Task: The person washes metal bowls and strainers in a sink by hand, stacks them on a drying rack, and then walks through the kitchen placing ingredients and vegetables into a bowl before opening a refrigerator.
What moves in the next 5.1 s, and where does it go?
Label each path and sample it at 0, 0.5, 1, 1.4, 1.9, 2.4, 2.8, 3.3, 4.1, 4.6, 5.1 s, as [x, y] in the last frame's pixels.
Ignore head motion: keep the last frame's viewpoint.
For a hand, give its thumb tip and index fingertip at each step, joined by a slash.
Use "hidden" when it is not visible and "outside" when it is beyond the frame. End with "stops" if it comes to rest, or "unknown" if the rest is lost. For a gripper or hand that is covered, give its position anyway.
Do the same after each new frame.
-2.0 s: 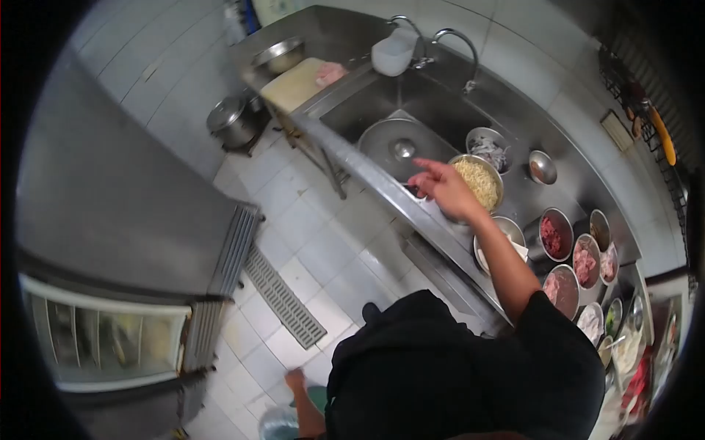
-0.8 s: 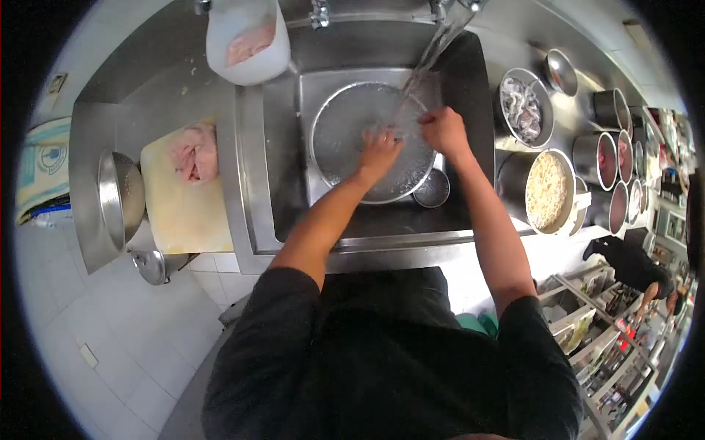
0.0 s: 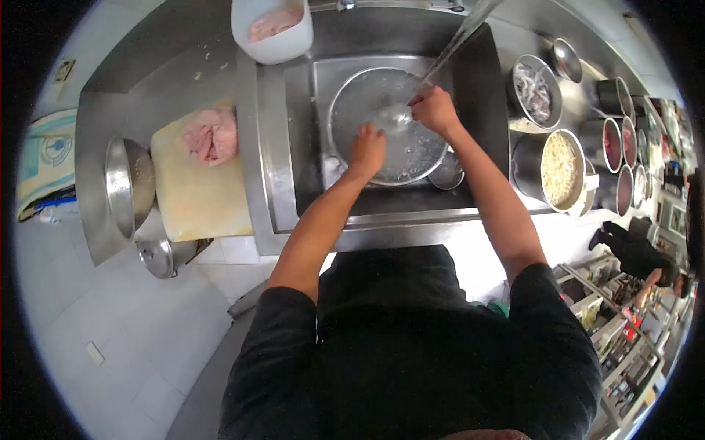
green and blue scouring sponge: hidden [456, 113] [456, 113] [455, 105] [451, 116] [452, 122] [454, 121] [441, 116] [414, 98] [387, 116] [411, 123]
left hand: [381, 147]/[383, 136] [408, 107]/[408, 99] [394, 92]/[392, 86] [361, 103]/[354, 97] [376, 90]/[375, 83] [365, 138]/[361, 128] [400, 113]/[402, 109] [414, 87]/[416, 82] [391, 109]/[389, 98] [407, 90]/[412, 76] [409, 81]/[415, 67]
right hand: [417, 107]/[414, 105] [456, 130]/[459, 129] [441, 125]/[441, 125] [452, 118]/[462, 115] [441, 127]/[456, 121] [448, 129]/[464, 119] [452, 130]/[466, 118] [443, 117]/[456, 118] [416, 112]/[413, 101] [405, 121]/[399, 106] [426, 128]/[419, 118]

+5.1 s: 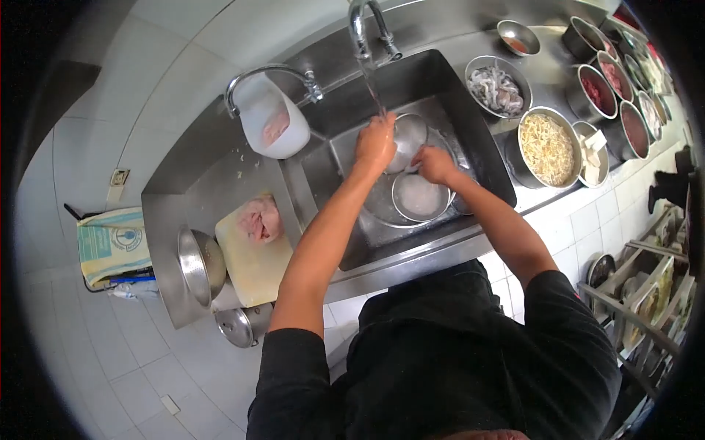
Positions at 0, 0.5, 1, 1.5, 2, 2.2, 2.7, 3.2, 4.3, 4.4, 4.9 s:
small steel bowl: [401, 142] [406, 154] [401, 145] [413, 142] [399, 196] [362, 205] [232, 326] [247, 290] [263, 266] stops
green and blue scouring sponge: [414, 167] [343, 141] [265, 120] stops
thin clear plastic bag: [259, 219] [259, 219] [259, 219] [259, 219] [259, 219] [259, 219] [259, 219] [264, 216] [261, 266] [263, 261] [246, 284]
raw chicken wings: [258, 221] [258, 221] [258, 221] [258, 221] [258, 221] [258, 221] [258, 221] [263, 218] [263, 270] [266, 265] [251, 293]
left hand: [384, 137]/[384, 124] [374, 162]/[377, 159] [389, 137]/[388, 127] [396, 145]/[400, 137] [389, 206]/[386, 204] [344, 222]/[340, 224] [241, 343]/[237, 344] [252, 302]/[252, 304] [269, 279]/[267, 276] [269, 280]/[267, 277] [273, 281]/[271, 281]
right hand: [421, 168]/[413, 162] [283, 136]/[278, 128] [383, 110]/[379, 104] [396, 85]/[394, 79] [388, 50]/[400, 49] [427, 101]/[432, 94] [302, 211]/[313, 203] [271, 199]/[277, 199] [270, 261]/[264, 252] [271, 257]/[264, 246] [227, 274]/[227, 264]

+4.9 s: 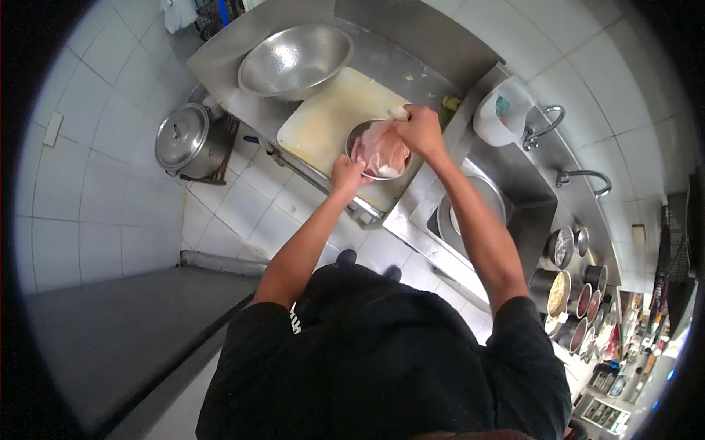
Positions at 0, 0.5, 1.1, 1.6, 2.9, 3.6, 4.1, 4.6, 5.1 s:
small steel bowl: [379, 150] [385, 148] [475, 198] [495, 265] [553, 255] [594, 263] [583, 259] stops
thin clear plastic bag: [384, 142] [411, 118] [547, 212] [503, 402] hidden hidden hidden hidden hidden
raw chicken wings: [380, 153] [384, 152] [473, 197] [493, 261] [550, 252] [594, 264] [583, 259] stops
small steel bowl with meat scrap: [582, 241] [582, 241] [582, 241] [582, 241] [582, 241] [590, 250] [606, 269] [603, 256] [551, 249]
left hand: [363, 164]/[359, 161] [366, 158]/[362, 155] [448, 195]/[443, 186] [472, 259]/[471, 256] [531, 256]/[530, 252] [582, 260]/[582, 258] [577, 257]/[576, 254] [593, 271]/[601, 257] [555, 265]/[549, 257]
right hand: [400, 118]/[404, 113] [439, 88]/[440, 89] [573, 215]/[570, 212] [505, 416]/[505, 414] [580, 303]/[578, 301] [588, 259]/[586, 260] [606, 281]/[604, 277] [607, 261]/[605, 261] [559, 232]/[559, 229]

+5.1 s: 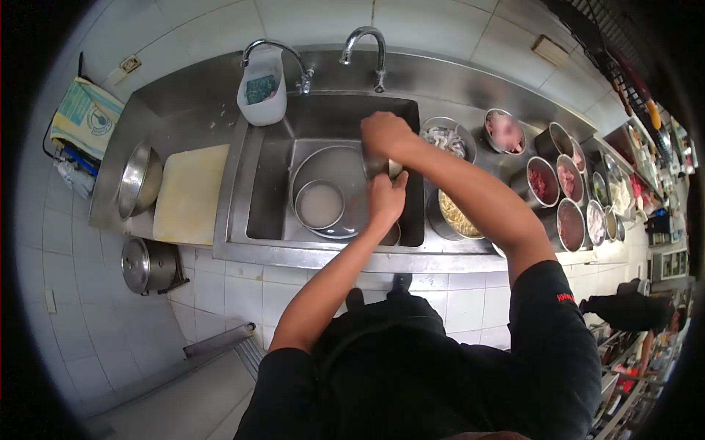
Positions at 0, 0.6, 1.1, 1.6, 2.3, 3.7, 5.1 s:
small steel bowl: [504, 132] [504, 132] [511, 132] [532, 129] stops
small steel bowl: [319, 205] [319, 205] [319, 205] [319, 205] [319, 205] [332, 209] [356, 161]
raw chicken wings: [504, 133] [504, 133] [512, 133] [532, 130] stops
small steel bowl with meat scrap: [381, 163] [462, 108] stops
steel bowl of squid: [446, 141] [448, 144] [449, 147] [485, 152] [494, 151] stops
steel pot of bean sprouts: [458, 213] [458, 213] [458, 213] [458, 213] [468, 203] [486, 196] [486, 196]
steel bowl of tofu: [509, 231] [509, 231] [509, 231] [509, 231] [508, 232] [523, 229] [523, 229]
left hand: [407, 175]/[396, 172] [432, 146]/[420, 140] [430, 150]/[431, 143] [468, 150]/[460, 140] [446, 204]/[441, 198] [313, 197]/[308, 189] [338, 157]/[339, 145]
right hand: [375, 137]/[378, 133] [474, 111]/[471, 114] [502, 129]/[498, 124] [519, 137]/[516, 134] [531, 243]/[537, 244] [331, 143]/[326, 145] [338, 181]/[347, 183]

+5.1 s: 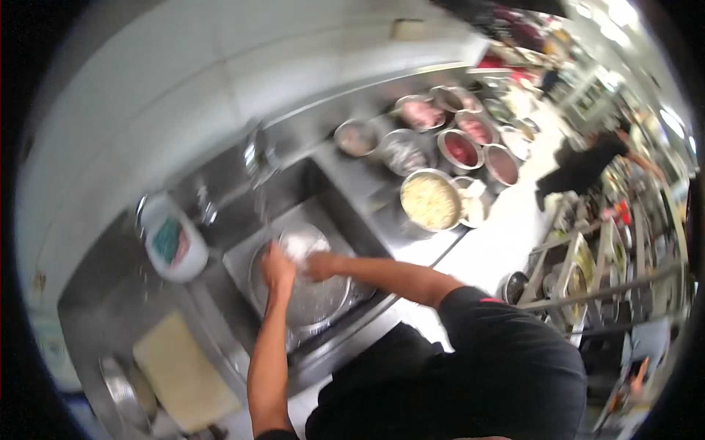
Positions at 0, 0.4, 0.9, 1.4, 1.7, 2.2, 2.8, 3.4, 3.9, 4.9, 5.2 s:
large steel basin: [302, 286] [302, 286] [302, 286] [302, 286] [302, 286] [302, 286] [302, 286] [302, 286] [302, 286] [306, 277] [297, 272]
small steel bowl: [302, 249] [290, 247] [281, 240] [276, 249] [282, 246] [282, 254] [288, 253] [258, 287] [231, 333] [199, 399] [195, 391]
left hand: [286, 258]/[278, 246] [272, 251]/[265, 241] [274, 239]/[267, 229] [261, 249]/[256, 243] [268, 237]/[263, 230] [267, 243]/[262, 230] [273, 247]/[270, 242] [247, 306]/[241, 294] [225, 367]/[217, 361] [218, 415]/[214, 417] [209, 410]/[209, 417]
right hand: [298, 276]/[305, 270] [282, 270]/[283, 270] [271, 266]/[268, 271] [287, 269]/[292, 264] [277, 270]/[276, 274] [289, 273]/[288, 269] [259, 233]/[256, 231] [273, 177]/[272, 168] [314, 230]/[320, 227] [320, 238]/[322, 228] [315, 215]/[312, 205]

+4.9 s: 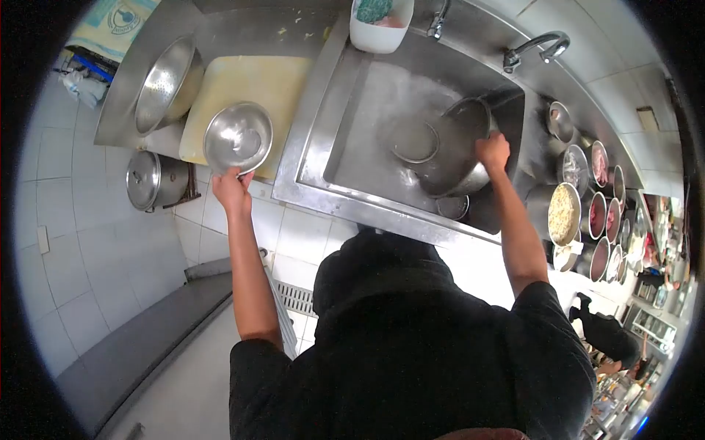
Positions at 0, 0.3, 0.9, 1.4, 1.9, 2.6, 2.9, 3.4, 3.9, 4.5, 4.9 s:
large steel basin: [455, 148] [479, 137] [464, 132] [441, 136] [471, 139] [451, 144] [422, 139] [418, 128] [431, 137] [426, 148] [427, 140]
small steel bowl: [238, 139] [240, 130] [242, 125] stops
left hand: [238, 166]/[231, 165] [234, 156]/[224, 162] [401, 150]/[399, 146] [401, 153]/[399, 147] [416, 160]/[414, 155] [400, 147]/[395, 146] [376, 140]/[372, 142] [372, 130]/[367, 131] [383, 142]/[379, 144] [380, 154]/[372, 148] [370, 153]/[369, 149]
right hand: [482, 141]/[489, 137] [513, 125]/[516, 118] [533, 88]/[537, 85] [457, 94]/[457, 97] [427, 106]/[433, 99] [398, 124]/[406, 106] [435, 157]/[435, 136] [408, 178]/[395, 161] [380, 139]/[382, 119] [388, 143]/[385, 126] [492, 158]/[497, 147]

